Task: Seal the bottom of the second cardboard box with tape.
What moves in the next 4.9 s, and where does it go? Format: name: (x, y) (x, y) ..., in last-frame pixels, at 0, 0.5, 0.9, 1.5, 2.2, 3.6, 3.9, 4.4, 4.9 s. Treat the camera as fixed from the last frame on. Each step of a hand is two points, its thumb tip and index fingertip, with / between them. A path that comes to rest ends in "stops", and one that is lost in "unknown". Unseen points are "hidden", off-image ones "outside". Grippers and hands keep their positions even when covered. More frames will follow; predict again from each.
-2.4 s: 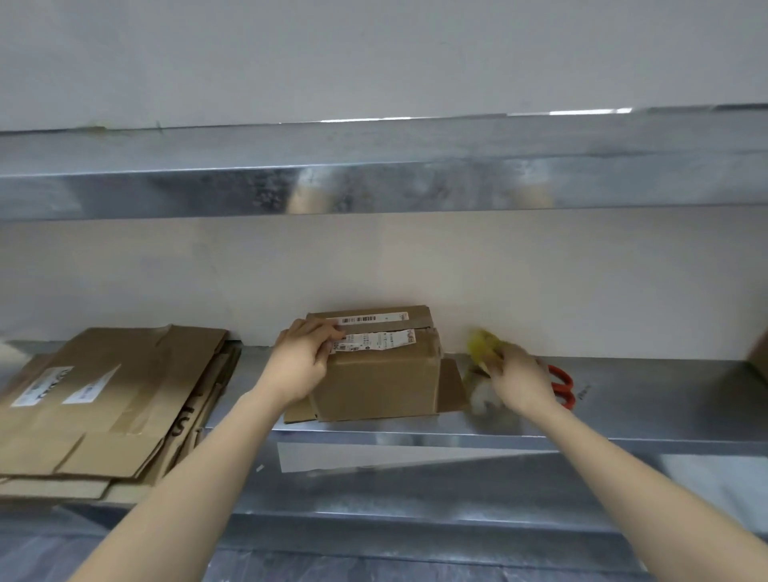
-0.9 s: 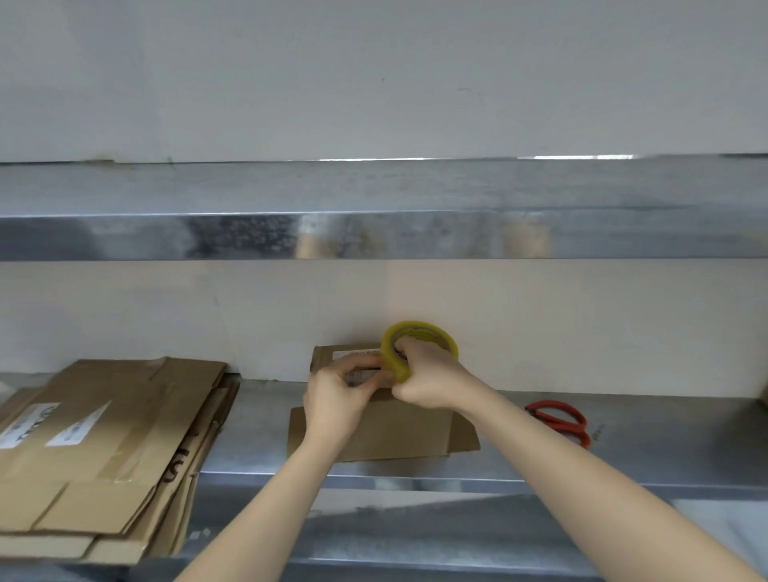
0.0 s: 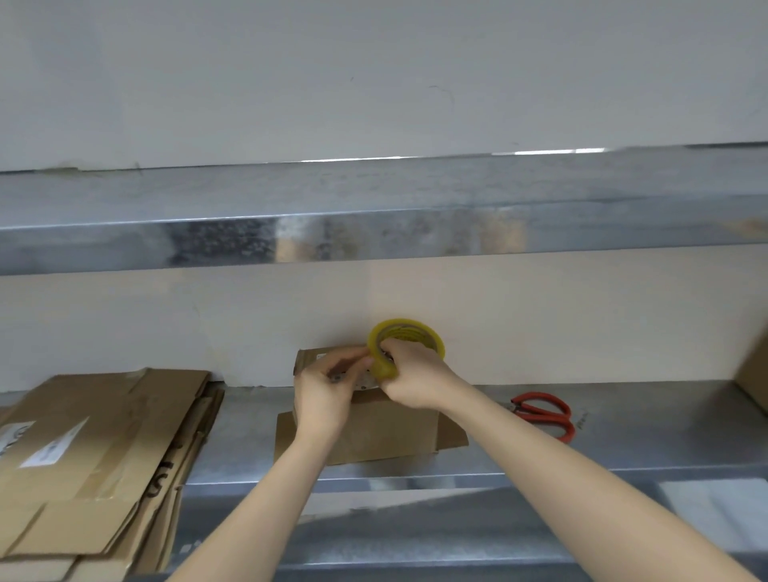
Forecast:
yellow tape roll: (406, 347) (408, 345) (411, 350) (407, 350) (408, 348) (394, 352) (397, 352) (385, 349) (388, 356)
left hand: (368, 359)/(370, 351) (370, 357)/(371, 338) (359, 371)/(374, 349) (396, 383)/(379, 345) (393, 376)/(379, 343) (363, 337)/(376, 350) (366, 342)/(378, 348) stops
right hand: (382, 376)/(381, 369) (378, 368)/(382, 369) (370, 359)/(384, 352) (382, 370)/(391, 364) (382, 359)/(392, 361) (369, 358)/(386, 367) (372, 366)/(392, 378) (366, 371)/(372, 371) (386, 379)/(379, 368)

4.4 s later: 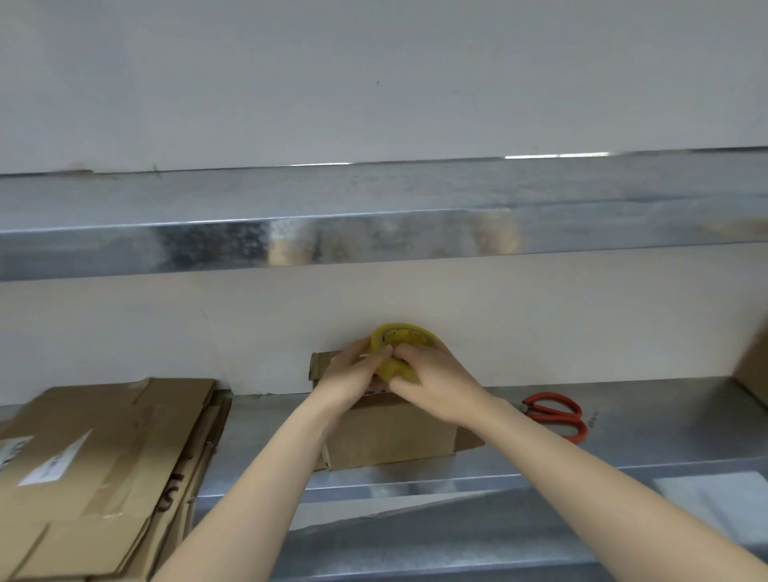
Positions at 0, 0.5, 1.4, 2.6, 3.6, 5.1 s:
left hand: (388, 342)/(394, 340) (384, 347)/(394, 342) (373, 337)/(384, 335) (375, 350)/(370, 329) (371, 339)/(377, 349) (385, 350)/(397, 348)
right hand: (388, 373)/(394, 374) (408, 382)/(398, 371) (411, 374)/(389, 363) (390, 375)/(398, 375) (392, 372)/(410, 384) (394, 372)/(408, 376)

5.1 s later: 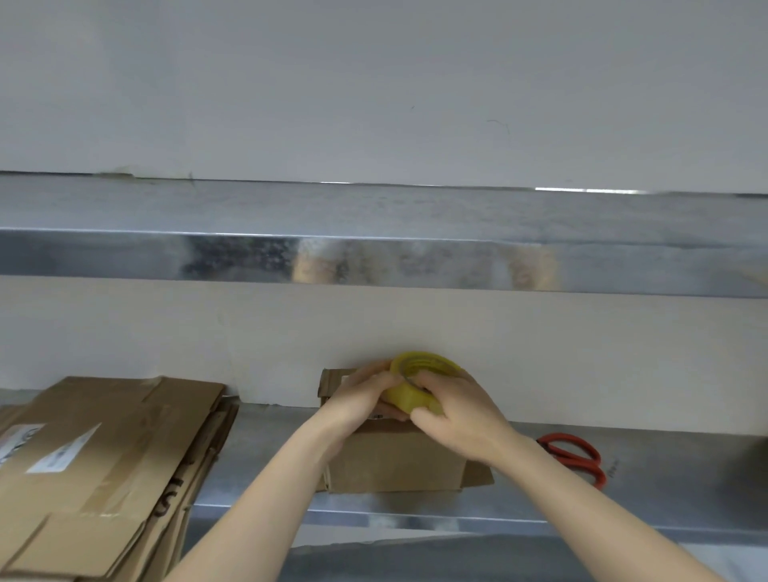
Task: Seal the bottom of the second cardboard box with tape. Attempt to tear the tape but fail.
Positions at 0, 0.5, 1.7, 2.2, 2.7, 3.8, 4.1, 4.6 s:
yellow tape roll: (422, 382) (422, 385) (446, 367) (531, 420) outside outside outside outside
left hand: (398, 373)/(409, 372) (401, 376)/(409, 372) (427, 329)/(425, 360) (514, 389)/(496, 407) outside/(716, 547) outside outside outside/(764, 562)
right hand: (405, 398)/(419, 404) (400, 406)/(403, 399) (462, 367)/(456, 384) (560, 434)/(526, 429) outside/(722, 576) outside outside outside

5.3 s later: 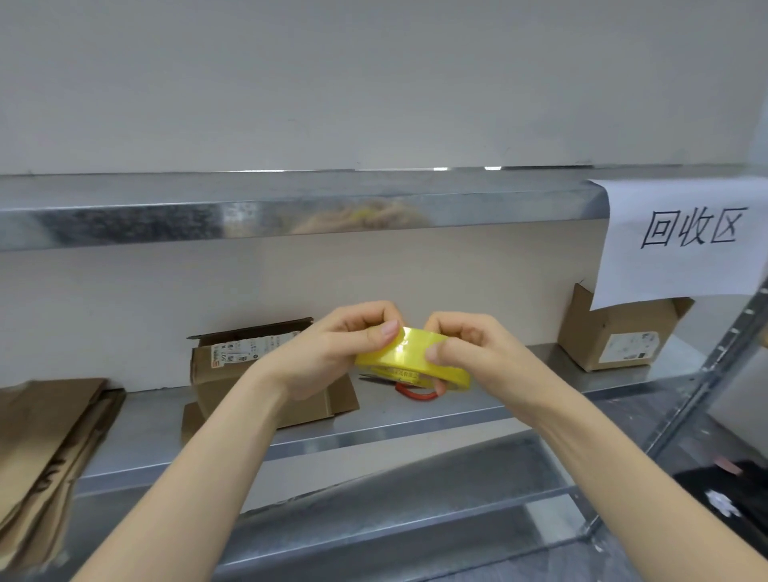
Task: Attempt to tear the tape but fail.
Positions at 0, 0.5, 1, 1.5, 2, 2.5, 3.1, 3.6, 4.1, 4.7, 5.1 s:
yellow tape roll: (413, 359) (417, 361) (396, 365) (384, 364) (378, 362) (393, 361) (404, 362) (410, 354) (400, 345) (392, 328) (394, 325)
left hand: (409, 325)/(396, 349) (415, 331)/(398, 351) (394, 332)/(375, 351) (376, 333)/(362, 351) (373, 329)/(361, 348) (390, 330)/(377, 349) (400, 322)/(392, 346) (397, 310)/(406, 307) (392, 336)/(394, 309) (376, 311)/(378, 311) (376, 304)/(377, 314)
right hand: (422, 359)/(423, 361) (439, 361)/(428, 367) (410, 353)/(412, 370) (403, 358)/(396, 374) (386, 347)/(390, 373) (409, 346)/(407, 370) (421, 349)/(412, 367) (397, 340)/(388, 340) (382, 352)/(383, 338) (367, 351)/(375, 332) (369, 347)/(387, 343)

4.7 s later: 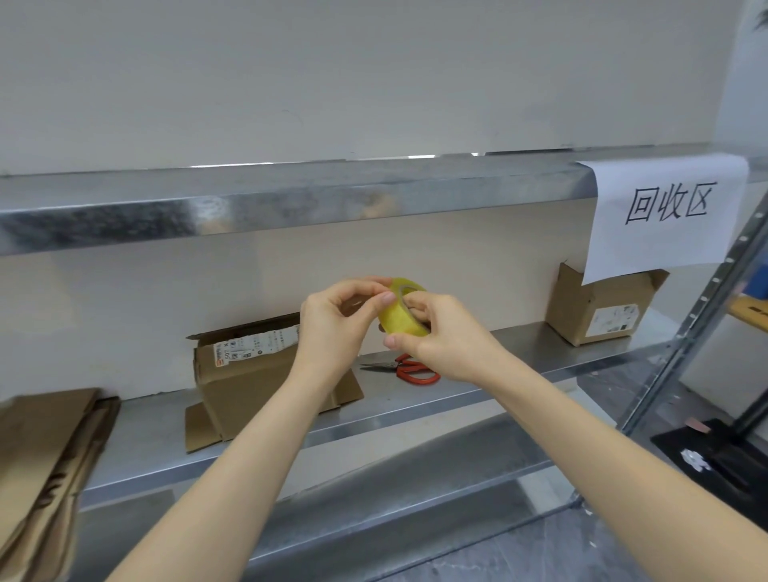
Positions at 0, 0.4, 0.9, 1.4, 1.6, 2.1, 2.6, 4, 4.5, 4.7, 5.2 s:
yellow tape roll: (404, 312) (405, 310) (409, 314) (383, 310) (380, 311) (377, 339) (378, 334) (343, 354) (418, 332) (444, 335) (462, 321)
left hand: (388, 297)/(391, 296) (385, 290)/(387, 300) (399, 298)/(400, 283) (345, 272)/(348, 278) (329, 273)/(334, 280) (274, 278)/(281, 276) (259, 272)/(261, 284) (274, 293)/(262, 292) (354, 304)/(360, 306) (380, 309)/(382, 311) (386, 307)/(387, 306)
right hand: (382, 336)/(386, 317) (383, 333)/(398, 327) (386, 323)/(394, 312) (366, 335)/(378, 332) (362, 327)/(378, 332) (358, 332)/(391, 348) (356, 300)/(398, 325) (279, 325)/(289, 313) (373, 297)/(386, 299) (403, 296)/(412, 300) (429, 282)/(434, 290)

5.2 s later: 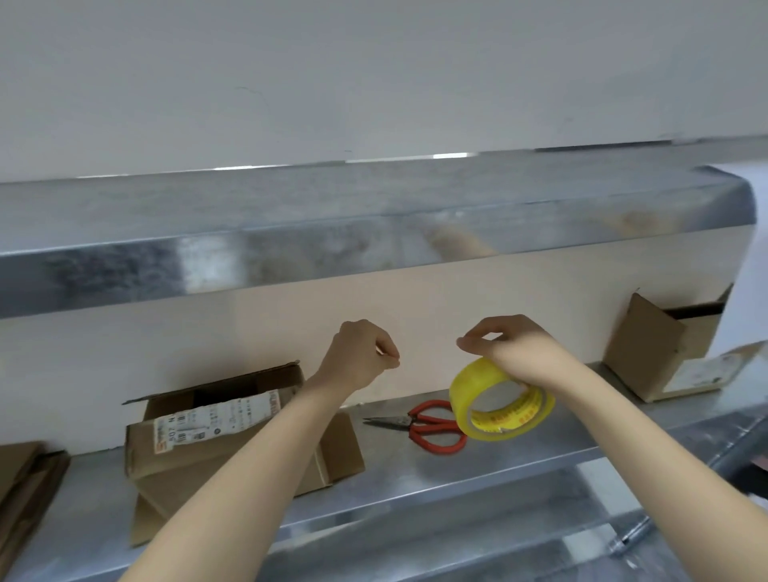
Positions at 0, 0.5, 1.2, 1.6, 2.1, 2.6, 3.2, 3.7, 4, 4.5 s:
yellow tape roll: (503, 397) (465, 370) (380, 371) (348, 404) (308, 423) (294, 422) (310, 371) (332, 387) (344, 397) (360, 403)
left hand: (396, 357)/(397, 357) (425, 319)/(435, 334) (376, 361)/(382, 366) (332, 390)/(358, 395) (302, 423)/(318, 420) (276, 417)/(309, 419) (328, 341)/(300, 360) (332, 307)/(310, 358) (329, 316)/(328, 369) (344, 329)/(339, 380)
right hand: (456, 336)/(463, 345) (436, 331)/(443, 337) (388, 358)/(396, 387) (353, 343)/(375, 384) (319, 344)/(345, 398) (296, 349)/(334, 391) (327, 342)/(326, 358) (338, 370)/(339, 383) (361, 393)/(341, 391) (360, 377)/(356, 392)

